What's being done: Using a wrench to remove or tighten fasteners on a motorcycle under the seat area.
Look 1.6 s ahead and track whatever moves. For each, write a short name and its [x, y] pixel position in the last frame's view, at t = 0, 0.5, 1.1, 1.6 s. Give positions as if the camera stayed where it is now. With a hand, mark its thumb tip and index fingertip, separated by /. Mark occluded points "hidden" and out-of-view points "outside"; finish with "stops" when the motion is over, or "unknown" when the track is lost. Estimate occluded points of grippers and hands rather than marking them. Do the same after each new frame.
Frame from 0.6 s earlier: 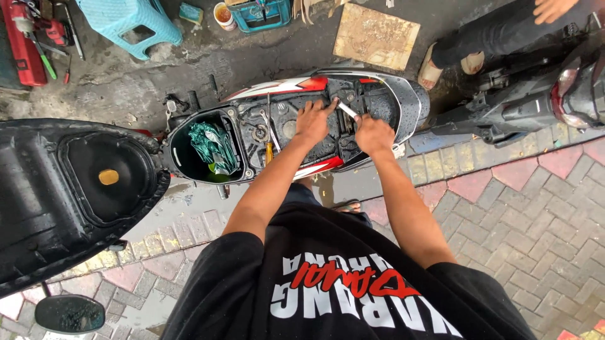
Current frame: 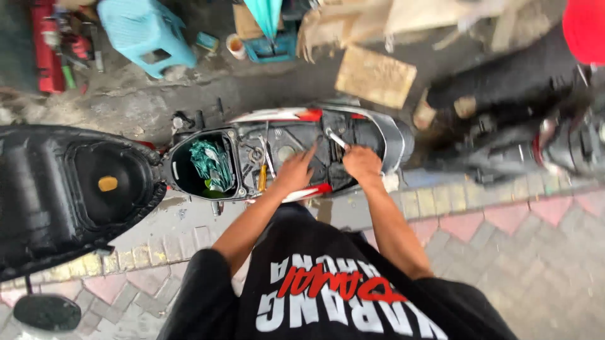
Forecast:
silver ring wrench: [338, 141] [338, 127] [313, 158] [297, 142]
left hand: [313, 170]/[315, 146] [290, 237]/[290, 237] [271, 180]/[261, 174] [257, 216]/[251, 211]
right hand: [347, 145]/[353, 157] [348, 136]/[346, 153] [313, 172]/[316, 168] [304, 168]/[310, 149]

